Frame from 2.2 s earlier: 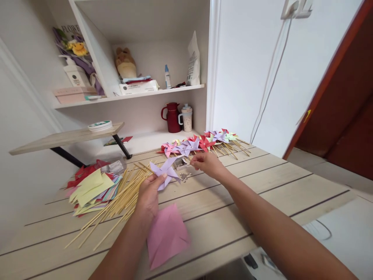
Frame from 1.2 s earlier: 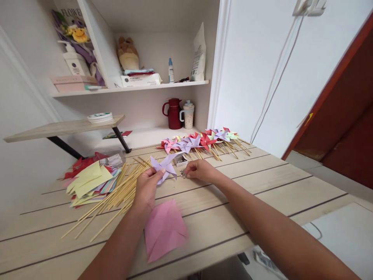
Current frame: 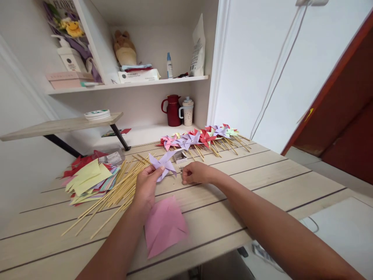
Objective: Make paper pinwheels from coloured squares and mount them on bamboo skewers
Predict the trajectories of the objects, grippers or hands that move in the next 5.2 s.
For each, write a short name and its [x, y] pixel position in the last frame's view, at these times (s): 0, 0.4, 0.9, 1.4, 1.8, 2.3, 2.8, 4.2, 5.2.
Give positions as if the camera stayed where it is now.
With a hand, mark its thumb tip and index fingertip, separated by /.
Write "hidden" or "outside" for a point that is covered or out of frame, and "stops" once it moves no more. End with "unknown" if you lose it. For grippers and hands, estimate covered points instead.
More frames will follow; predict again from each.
lilac paper pinwheel: [163, 165] [163, 164] [162, 164] [164, 166] [164, 167] [164, 167] [164, 166] [153, 163] [160, 165]
left hand: [166, 166]/[164, 164] [167, 167]/[164, 164] [166, 167]/[163, 164] [168, 168]/[165, 165] [168, 169]/[166, 167] [167, 168]/[165, 167] [166, 168]/[164, 166] [156, 165]/[154, 164] [163, 166]/[161, 165]
right hand: [186, 185]/[187, 184] [188, 180]/[187, 181] [192, 179]/[188, 179] [189, 184]/[186, 181] [188, 183]/[186, 181] [188, 182]/[186, 183] [182, 161]/[184, 163] [177, 181]/[176, 182] [186, 183]/[180, 182]

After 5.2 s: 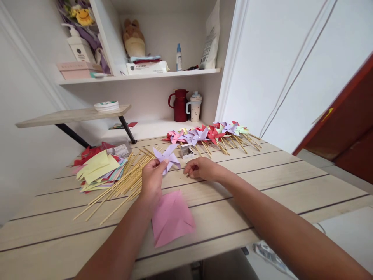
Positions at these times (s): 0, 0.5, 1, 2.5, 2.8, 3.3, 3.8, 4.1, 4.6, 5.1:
lilac paper pinwheel: [167, 158] [168, 158] [169, 160] [169, 160] [171, 158] [178, 156] stops
small metal pin: hidden hidden hidden [188, 156] [182, 155] [179, 165] [178, 163] [178, 162] stops
left hand: [170, 159]/[168, 159] [171, 160]/[169, 159] [173, 161]/[170, 159] [172, 161]/[170, 159] [173, 160]/[171, 158] [178, 161]/[175, 160] stops
right hand: [192, 178]/[186, 176] [192, 178]/[187, 178] [187, 180]/[187, 178] [188, 158]/[190, 160] [183, 162]/[184, 162] [181, 164]/[182, 166] [181, 161]/[182, 165] [181, 161]/[182, 165] stops

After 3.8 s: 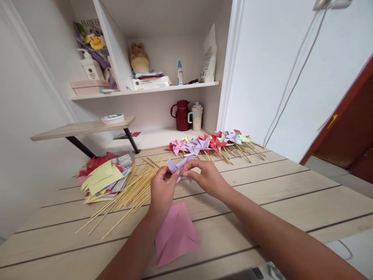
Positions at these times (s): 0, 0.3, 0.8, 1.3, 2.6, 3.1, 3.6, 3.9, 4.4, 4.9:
left hand: [181, 171]/[179, 168] [181, 171]/[178, 169] [181, 171]/[179, 170] [180, 170]/[178, 170] [177, 168]/[175, 169] [175, 168]/[177, 168] [175, 168]/[177, 168] [172, 173]/[181, 170] [176, 168]/[177, 168] [173, 166]/[173, 168]
right hand: [184, 173]/[185, 176] [184, 172]/[185, 176] [185, 172]/[187, 176] [185, 171]/[187, 174] [184, 167]/[184, 152] [185, 167]/[180, 166] [186, 166]/[180, 166] [186, 164]/[181, 164] [184, 166]/[182, 167] [183, 168]/[185, 146]

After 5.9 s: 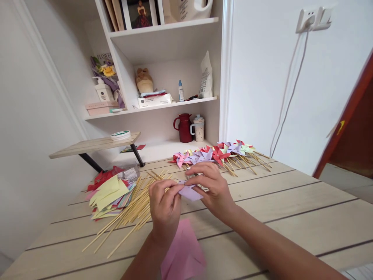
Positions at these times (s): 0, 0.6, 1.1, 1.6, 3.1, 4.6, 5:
lilac paper pinwheel: [189, 191] [189, 192] [192, 190] [192, 193] [194, 194] [188, 181] [192, 177]
left hand: [176, 188]/[184, 187] [177, 187]/[184, 183] [177, 187]/[186, 185] [176, 188]/[185, 186] [177, 190]/[186, 188] [164, 186]/[169, 172] [142, 187]/[145, 182]
right hand: [190, 181]/[186, 185] [191, 181]/[187, 186] [192, 181]/[187, 184] [191, 183]/[186, 186] [195, 183]/[188, 188] [196, 178]/[194, 180] [197, 176]/[195, 177]

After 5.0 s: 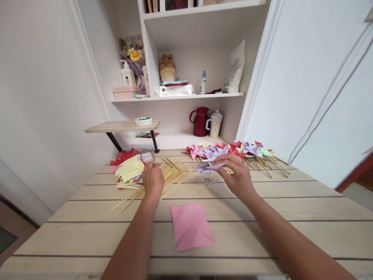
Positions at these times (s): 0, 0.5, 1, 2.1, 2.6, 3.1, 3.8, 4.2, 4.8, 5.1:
lilac paper pinwheel: [210, 166] [207, 169] [204, 170] [204, 172] [206, 174] [217, 178] [220, 179] [214, 182] [219, 188] [219, 186]
bamboo skewer: hidden hidden hidden hidden [190, 165] [198, 165] [205, 174] [210, 175] [213, 175] [212, 173]
left hand: [159, 168]/[161, 164] [162, 173]/[161, 174] [163, 167]/[165, 170] [163, 170]/[166, 176] [186, 167]/[190, 164] [195, 172]/[200, 168] [200, 175]/[206, 175] [204, 181]/[212, 177] [201, 183]/[214, 178] [198, 183]/[212, 176]
right hand: [215, 166]/[213, 167] [213, 167]/[211, 170] [213, 168]/[210, 170] [211, 170]/[210, 172] [213, 171]/[210, 173] [220, 174]/[216, 176] [224, 173]/[221, 175] [224, 174]/[221, 176] [233, 176]/[224, 180] [233, 175]/[225, 178]

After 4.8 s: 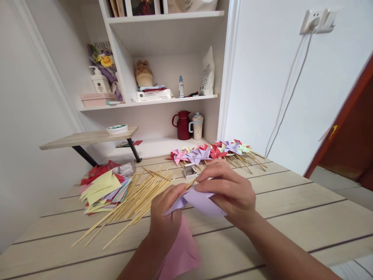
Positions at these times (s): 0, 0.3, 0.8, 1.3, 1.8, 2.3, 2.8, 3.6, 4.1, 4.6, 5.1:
lilac paper pinwheel: [195, 201] [195, 198] [192, 198] [194, 197] [193, 197] [193, 199] [194, 200] [195, 198] [199, 201] [209, 204] [209, 200]
bamboo skewer: [189, 185] [190, 182] [186, 184] [189, 183] [189, 184] [190, 183] [191, 185] [192, 187] [192, 190] [191, 196] [195, 195]
left hand: [178, 196]/[191, 187] [175, 196]/[189, 186] [177, 192]/[187, 185] [179, 195]/[188, 187] [177, 197]/[188, 186] [180, 196]/[189, 187] [182, 196]/[190, 188] [179, 197]/[189, 188] [182, 200]/[187, 187] [181, 207]/[187, 192] [186, 208]/[190, 194]
right hand: [206, 186]/[195, 192] [206, 184]/[197, 189] [204, 182]/[196, 187] [205, 182]/[198, 187] [205, 182]/[198, 188] [204, 184]/[197, 189] [205, 183]/[197, 189] [202, 186]/[201, 192] [202, 189]/[205, 179] [209, 191]/[202, 195] [206, 189]/[205, 193]

